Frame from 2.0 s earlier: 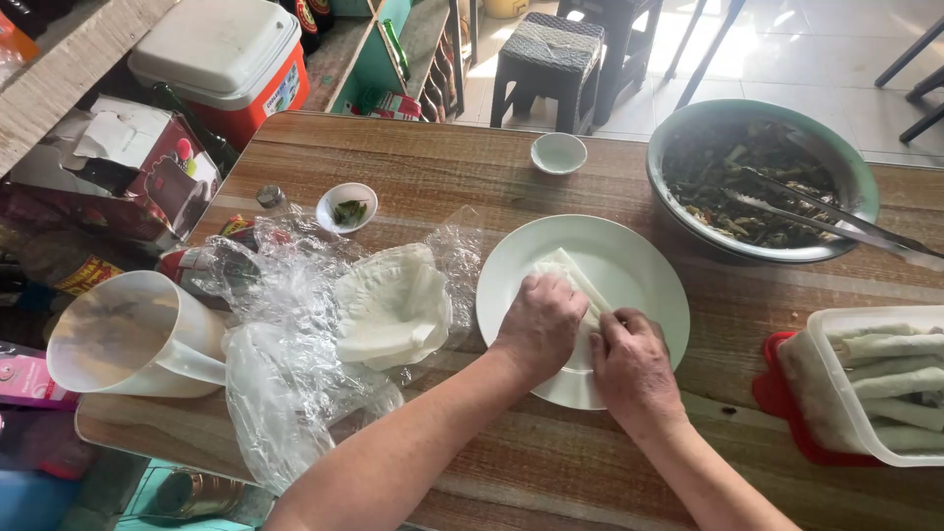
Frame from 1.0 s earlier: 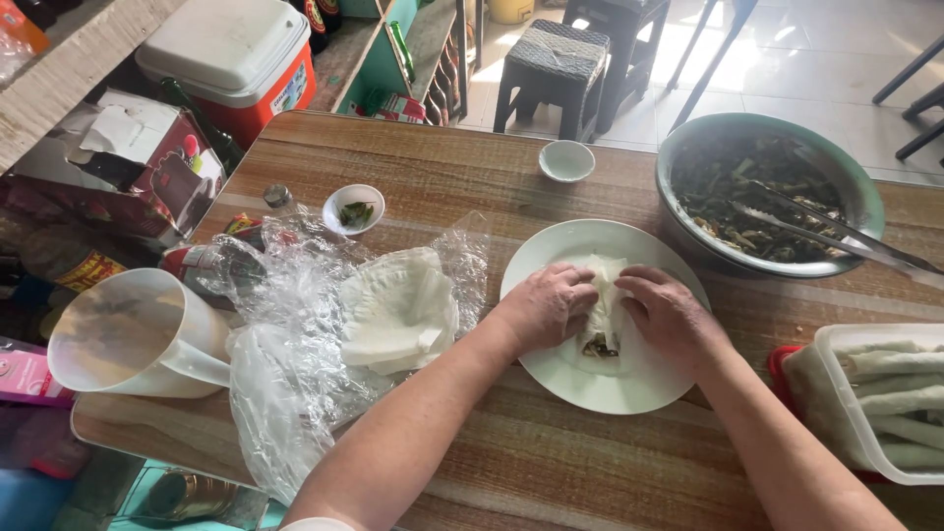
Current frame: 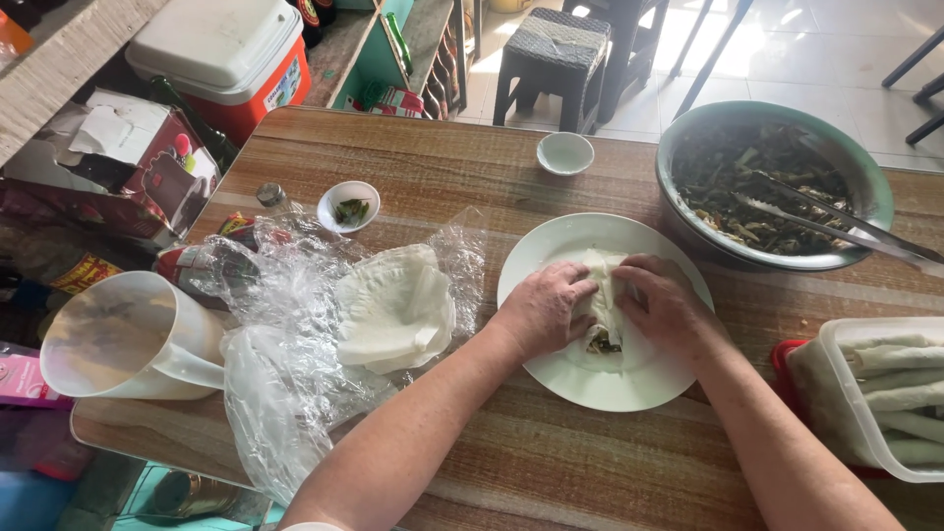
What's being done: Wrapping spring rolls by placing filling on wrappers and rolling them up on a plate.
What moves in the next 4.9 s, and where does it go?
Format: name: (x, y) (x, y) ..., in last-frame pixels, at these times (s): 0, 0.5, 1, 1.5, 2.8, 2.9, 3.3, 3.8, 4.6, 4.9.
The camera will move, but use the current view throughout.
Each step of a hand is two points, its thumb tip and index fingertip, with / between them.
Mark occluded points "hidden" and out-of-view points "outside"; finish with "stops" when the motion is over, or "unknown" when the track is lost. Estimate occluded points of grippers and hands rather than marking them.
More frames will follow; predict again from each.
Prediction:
spring roll wrapper with vegetable filling: (602, 305) (599, 298) (598, 294) (596, 293) (593, 285) (593, 285) (594, 284) (593, 284) (595, 279) (594, 276)
left hand: (594, 324)/(594, 283) (591, 306)/(582, 282) (590, 300)/(592, 264) (590, 300)/(595, 271) (592, 310)/(594, 272) (592, 310)/(595, 271) (592, 309)/(595, 270) (592, 310)/(594, 270) (591, 341)/(592, 319) (595, 338)/(593, 325)
right hand: (620, 299)/(616, 274) (612, 290)/(607, 261) (606, 286)/(595, 262) (604, 281)/(597, 258) (593, 350)/(587, 326) (597, 351)/(589, 329) (613, 349)/(587, 325) (600, 347)/(586, 328) (600, 328)/(590, 323) (604, 328)/(595, 319)

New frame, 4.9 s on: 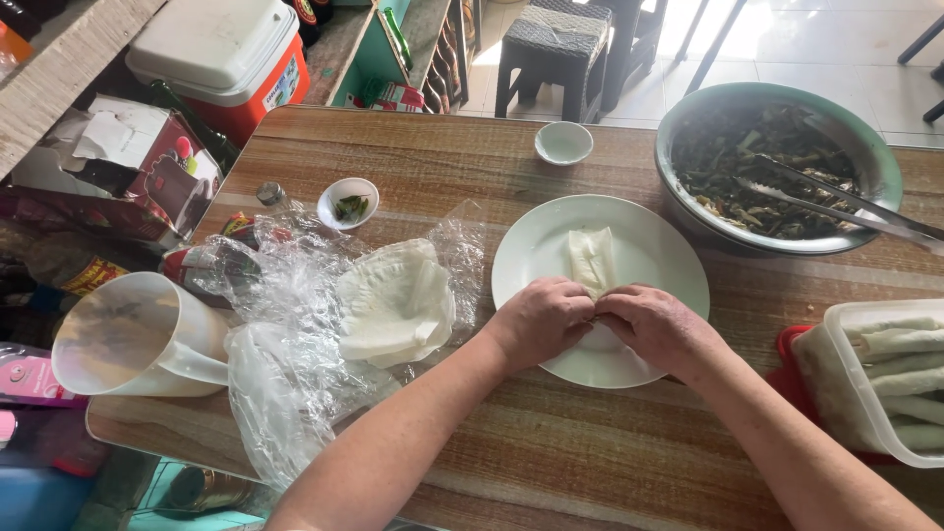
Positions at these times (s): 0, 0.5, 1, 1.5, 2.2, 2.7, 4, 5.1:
left hand: (593, 331)/(591, 318) (596, 316)/(597, 309) (593, 312)/(596, 306) (595, 323)/(594, 308) (596, 318)/(586, 305) (594, 311)/(587, 305) (582, 296)/(581, 300) (583, 311)/(576, 315)
right hand: (603, 320)/(594, 312) (620, 313)/(607, 299) (615, 318)/(606, 307) (611, 319)/(604, 311) (609, 321)/(610, 291) (613, 316)/(609, 308) (608, 309)/(601, 305) (607, 314)/(599, 306)

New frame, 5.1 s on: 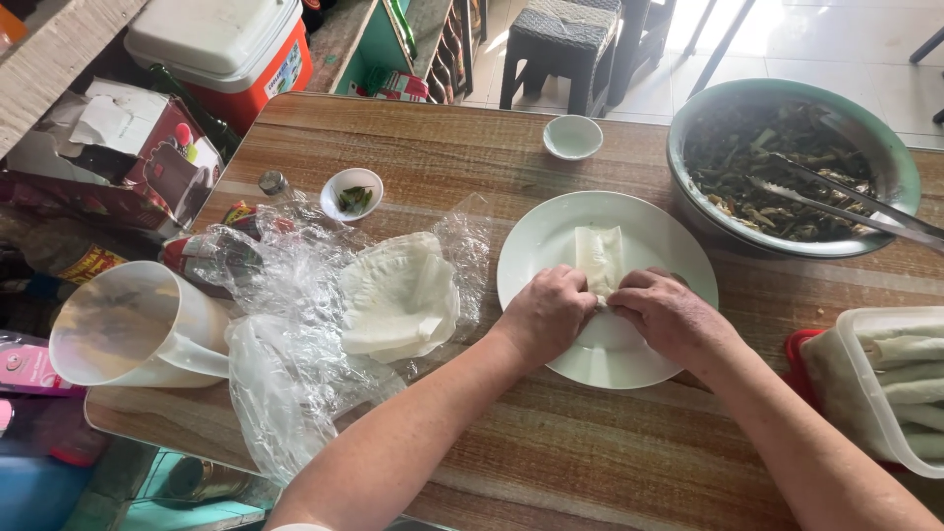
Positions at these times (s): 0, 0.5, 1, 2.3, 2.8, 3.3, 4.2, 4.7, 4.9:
left hand: (590, 308)/(583, 312) (590, 303)/(587, 311) (589, 303)/(591, 304) (601, 298)/(588, 295) (591, 297)/(589, 293) (601, 303)/(595, 293) (600, 302)/(595, 293) (610, 301)/(597, 296) (602, 299)/(594, 294)
right hand: (615, 311)/(607, 303) (611, 301)/(607, 297) (607, 282)/(603, 280) (585, 177)/(578, 180) (570, 161)/(563, 140) (611, 227)/(584, 226) (625, 242)/(595, 230) (584, 213)/(568, 210) (562, 173)/(569, 157)

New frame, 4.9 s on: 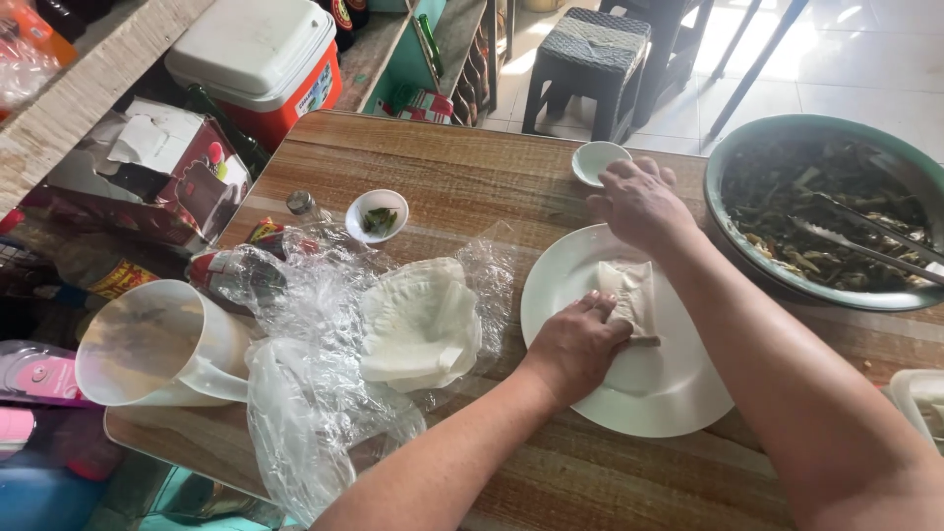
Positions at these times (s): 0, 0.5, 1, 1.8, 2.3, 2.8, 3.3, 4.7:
right hand: (591, 201)/(599, 184) (619, 206)/(603, 199) (652, 309)/(636, 297) (622, 286)/(596, 268) (638, 293)/(613, 278) (648, 342)/(643, 336) (651, 333)/(646, 331) (639, 328)/(630, 328)

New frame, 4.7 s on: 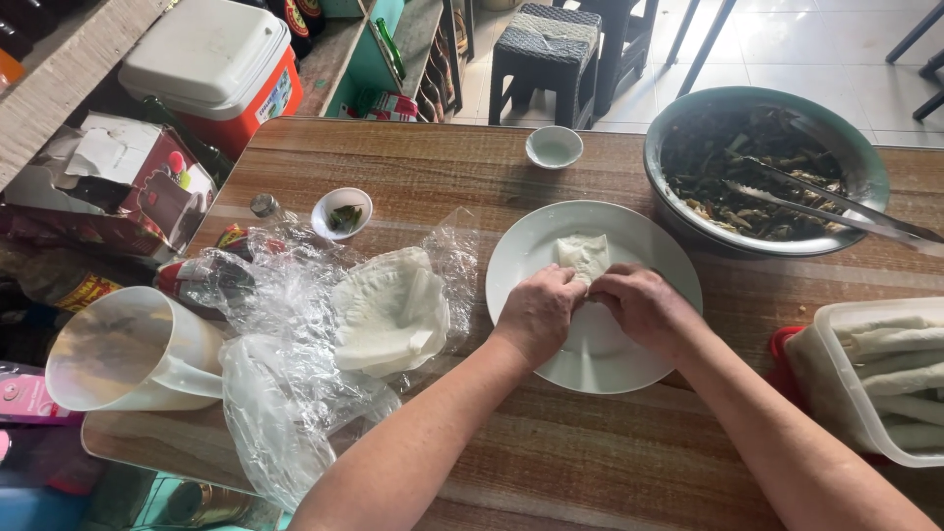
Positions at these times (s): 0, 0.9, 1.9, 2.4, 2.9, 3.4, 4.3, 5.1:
left hand: (580, 293)/(579, 291) (570, 294)/(587, 279) (586, 279)/(574, 285) (568, 269)/(575, 275) (565, 276)/(575, 272) (563, 274)/(573, 271) (568, 276)/(578, 267) (574, 271)/(576, 270)
right hand: (593, 297)/(586, 298) (597, 296)/(593, 292) (602, 290)/(593, 285) (591, 271)/(591, 275) (539, 172)/(544, 157) (606, 238)/(571, 252) (636, 259)/(598, 241) (595, 277)/(588, 277)

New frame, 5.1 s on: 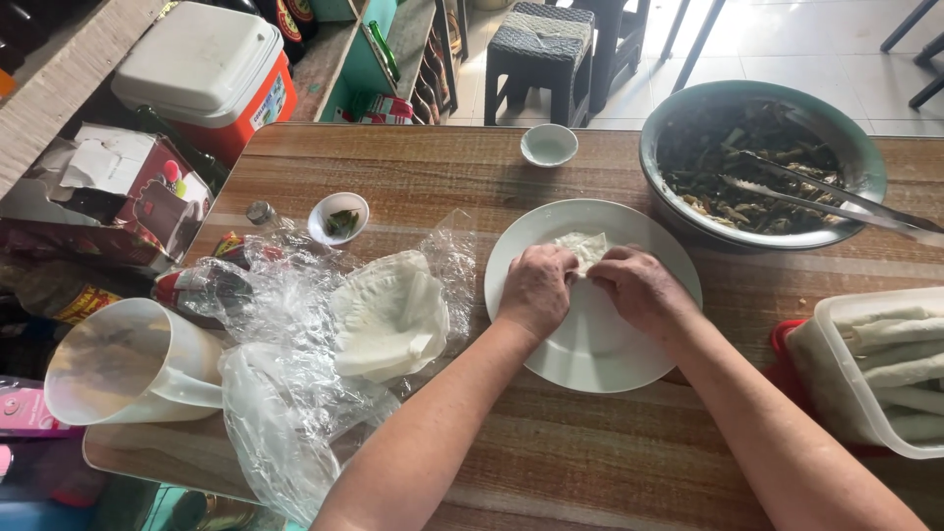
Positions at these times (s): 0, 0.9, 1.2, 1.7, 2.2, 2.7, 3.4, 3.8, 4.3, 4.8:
spring roll wrapper with vegetable filling: (583, 254) (586, 249) (581, 258) (592, 280) stops
left hand: (573, 269)/(575, 269) (577, 271)/(580, 274) (572, 272)/(574, 279) (586, 300)/(583, 291) (565, 304)/(573, 305) (572, 294)/(573, 302) (572, 318)/(575, 283) (563, 303)/(562, 292) (570, 278)/(578, 280) (560, 299)/(560, 294)
right hand: (595, 275)/(587, 275) (604, 270)/(594, 267) (631, 255)/(626, 247) (593, 311)/(593, 306) (593, 304)/(589, 297) (597, 300)/(589, 295) (609, 313)/(590, 286) (610, 309)/(590, 281) (595, 282)/(587, 285) (598, 298)/(581, 287)

